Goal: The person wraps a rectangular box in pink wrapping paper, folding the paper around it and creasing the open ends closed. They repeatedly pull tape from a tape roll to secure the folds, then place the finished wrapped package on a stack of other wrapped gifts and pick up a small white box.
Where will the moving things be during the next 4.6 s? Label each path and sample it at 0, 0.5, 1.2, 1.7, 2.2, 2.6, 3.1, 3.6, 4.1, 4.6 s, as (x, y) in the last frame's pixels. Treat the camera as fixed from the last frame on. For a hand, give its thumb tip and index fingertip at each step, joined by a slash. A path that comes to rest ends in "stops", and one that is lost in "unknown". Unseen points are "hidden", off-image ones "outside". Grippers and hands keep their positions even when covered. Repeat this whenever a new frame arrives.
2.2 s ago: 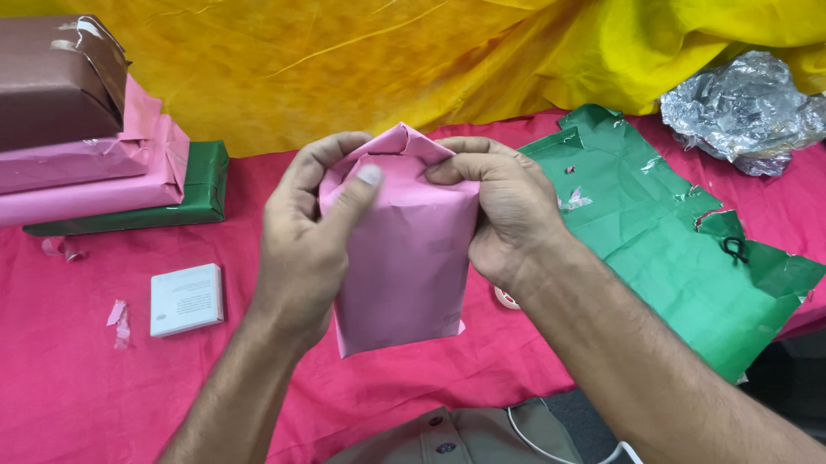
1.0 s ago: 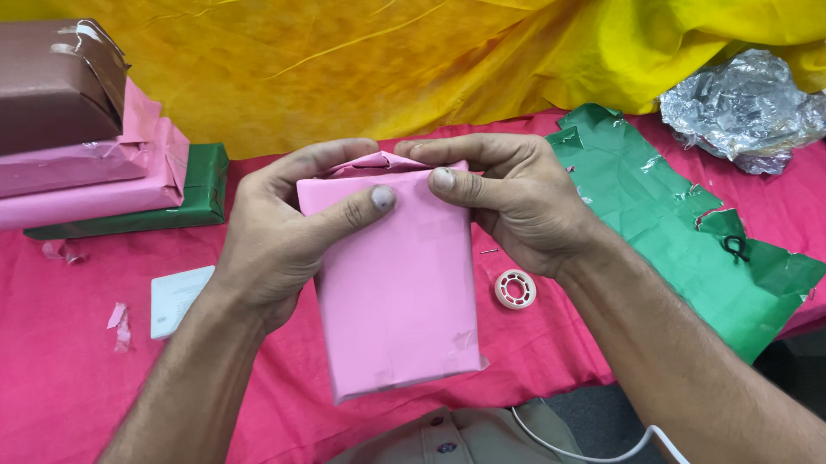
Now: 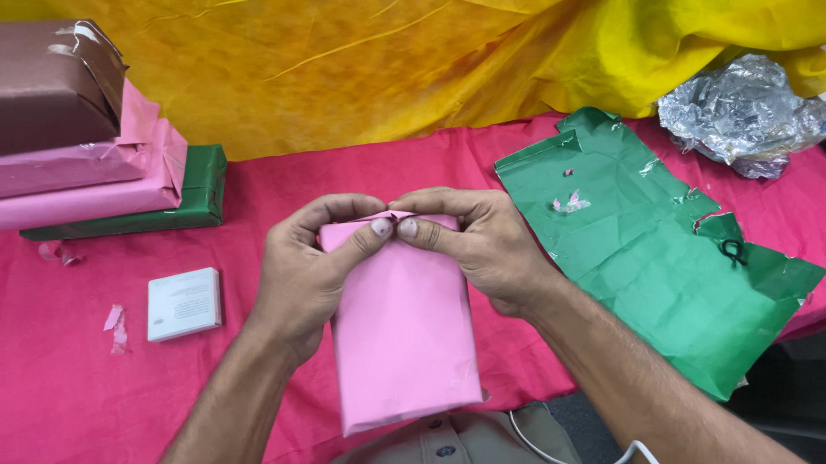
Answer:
pink paper-wrapped box: (403, 320) (407, 303) (380, 293) (379, 293) (418, 155) (388, 161) (360, 197) (395, 315) (413, 277) (342, 203)
clear tape roll with white core: (504, 292) (504, 292) (504, 292) (504, 292) (504, 292) (504, 292) (504, 292) (504, 292) (504, 292) (506, 275)
left hand: (382, 230)/(380, 213) (383, 218)/(379, 200) (384, 206)/(376, 202) (365, 198)/(350, 174) (366, 171)/(311, 140) (376, 190)/(306, 143) (336, 212)/(276, 187) (383, 265)/(378, 212) (405, 214)/(395, 184) (326, 163)/(309, 135)
right hand: (407, 231)/(395, 214) (407, 215)/(392, 204) (400, 217)/(396, 208) (401, 212)/(396, 199) (495, 136)/(486, 130) (472, 152)/(469, 136) (436, 189)/(439, 171) (404, 234)/(406, 219) (441, 167)/(435, 161) (503, 269)/(512, 239)

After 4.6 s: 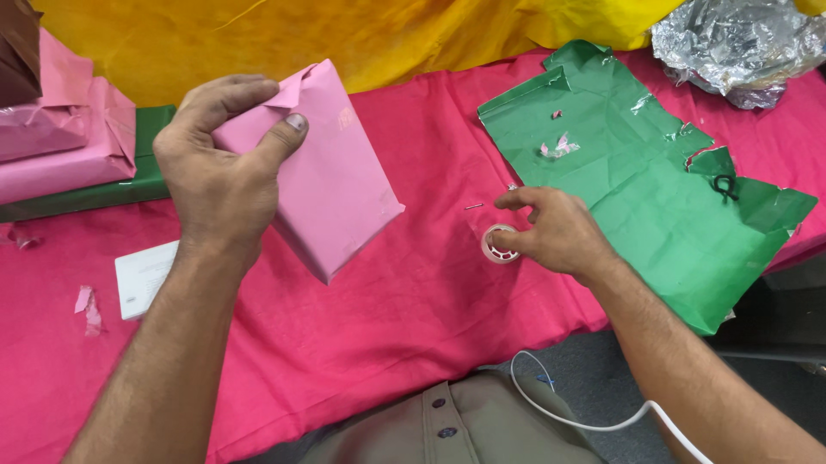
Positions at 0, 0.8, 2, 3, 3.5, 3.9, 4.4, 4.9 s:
pink paper-wrapped box: (318, 170) (327, 186) (365, 219) (331, 253) (342, 250) (346, 243) (350, 219) (332, 232)
clear tape roll with white core: (501, 244) (487, 200) (414, 216) (421, 218) (414, 214) (406, 200) (390, 214) (366, 226)
left hand: (297, 124)/(274, 91) (336, 154)/(322, 124) (378, 252)/(379, 243) (395, 282)/(406, 259) (386, 273)/(393, 225) (382, 271)/(388, 231) (348, 242)/(342, 221) (331, 221)/(316, 200)
right hand: (497, 237)/(506, 206) (503, 159)/(492, 161) (398, 169)/(398, 190) (402, 189)/(409, 214) (395, 191)/(410, 202) (397, 192)/(399, 190) (393, 204)/(365, 171) (385, 221)/(354, 186)

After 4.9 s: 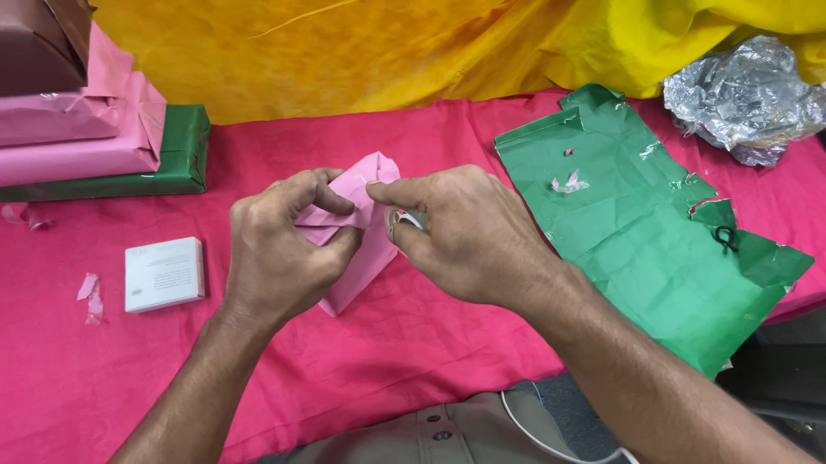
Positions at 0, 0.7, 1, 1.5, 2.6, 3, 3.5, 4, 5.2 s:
pink paper-wrapped box: (355, 232) (339, 230) (340, 229) (338, 224) (336, 230) (349, 264) (355, 264) (348, 261) (320, 267)
clear tape roll with white core: (407, 224) (382, 232) hidden hidden hidden (392, 234) (349, 232) (340, 234) (346, 241)
left hand: (354, 221)/(342, 199) (336, 206)/(325, 181) (339, 217)/(345, 159) (338, 208)/(339, 156) (344, 167)/(334, 151) (366, 187)/(358, 177) (372, 198)/(368, 189) (368, 245)/(333, 203) (376, 240)/(353, 237)
right hand: (408, 225)/(380, 190) (376, 229)/(351, 192) (369, 225)/(346, 176) (380, 227)/(350, 180) (366, 228)/(349, 184) (394, 243)/(403, 205) (380, 265)/(375, 230) (385, 270)/(396, 240) (391, 248)/(377, 231)

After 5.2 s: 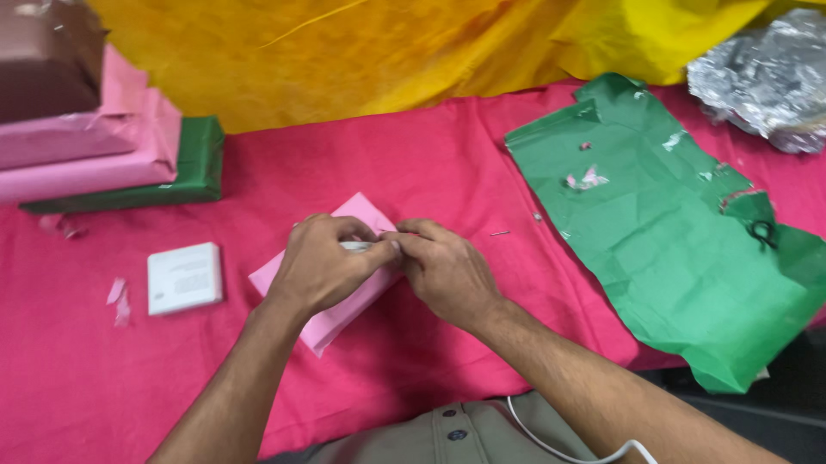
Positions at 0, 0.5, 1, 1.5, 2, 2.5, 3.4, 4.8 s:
left hand: (385, 245)/(364, 242) (382, 240)/(372, 251) (380, 253)/(354, 246) (387, 254)/(344, 250) (379, 255)/(350, 245) (378, 256)/(356, 258) (369, 251)/(360, 256) (369, 247)/(358, 254)
right hand: (400, 253)/(386, 235) (397, 264)/(394, 246) (385, 277)/(392, 248) (387, 280)/(393, 243) (390, 275)/(394, 244) (394, 276)/(395, 239) (496, 232)/(492, 220) (503, 232)/(504, 227)

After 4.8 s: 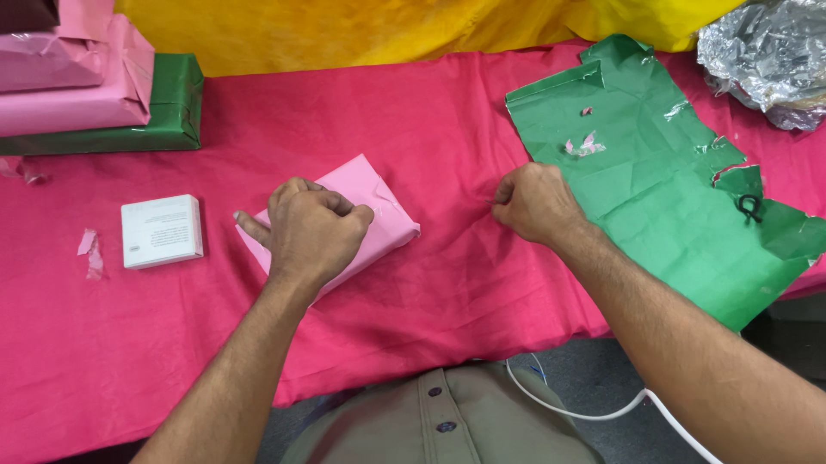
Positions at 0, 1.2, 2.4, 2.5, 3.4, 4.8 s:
pink paper-wrapped box: (333, 231) (332, 233) (326, 240) (327, 240) (328, 236) (336, 250)
small metal pin: hidden (421, 191) (385, 219) (387, 221) hidden hidden
left hand: (364, 214)/(352, 222) (367, 219)/(352, 224) (374, 227)/(362, 227) (373, 228)/(360, 231) (363, 218)/(358, 221) (390, 183)/(387, 179)
right hand: (501, 206)/(502, 201) (408, 192)/(398, 183) (388, 219)/(383, 207) (389, 219)/(385, 208) (388, 256)/(382, 237) (396, 206)/(382, 182)

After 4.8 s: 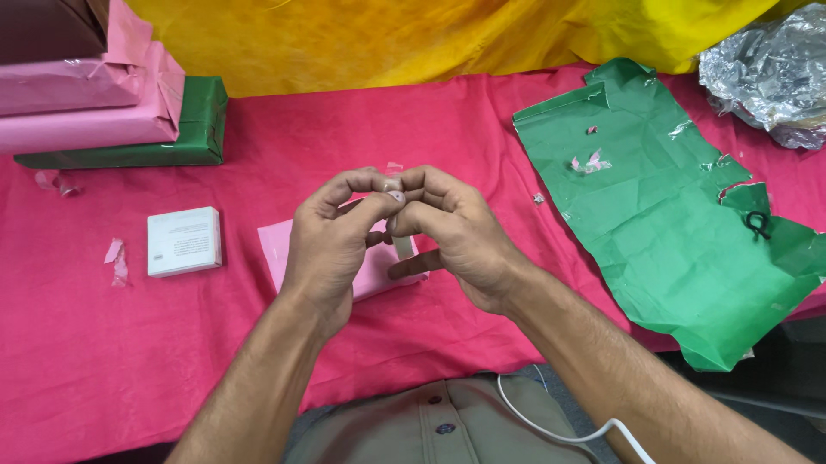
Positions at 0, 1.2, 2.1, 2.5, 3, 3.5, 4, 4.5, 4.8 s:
pink paper-wrapped box: (342, 258) (342, 258) (372, 228) (384, 225) (403, 205) (435, 153) (401, 154) (373, 182) (376, 194)
clear tape roll with white core: (403, 240) (439, 235) (476, 244) (489, 238) (503, 226) (511, 182) (462, 174) (440, 200) (435, 206)
left hand: (393, 195)/(391, 191) (391, 197)/(377, 159) (420, 217)/(416, 164) (440, 207)/(427, 181) (442, 185)/(436, 169) (436, 144)/(426, 109) (399, 159)/(371, 102) (402, 211)/(366, 134) (411, 226)/(367, 134)
right hand: (399, 218)/(386, 195) (425, 205)/(423, 214) (460, 212)/(451, 220) (470, 210)/(462, 221) (486, 197)/(478, 206) (505, 144)/(493, 149) (464, 122)/(450, 127) (427, 146)/(416, 159) (406, 158)/(405, 186)

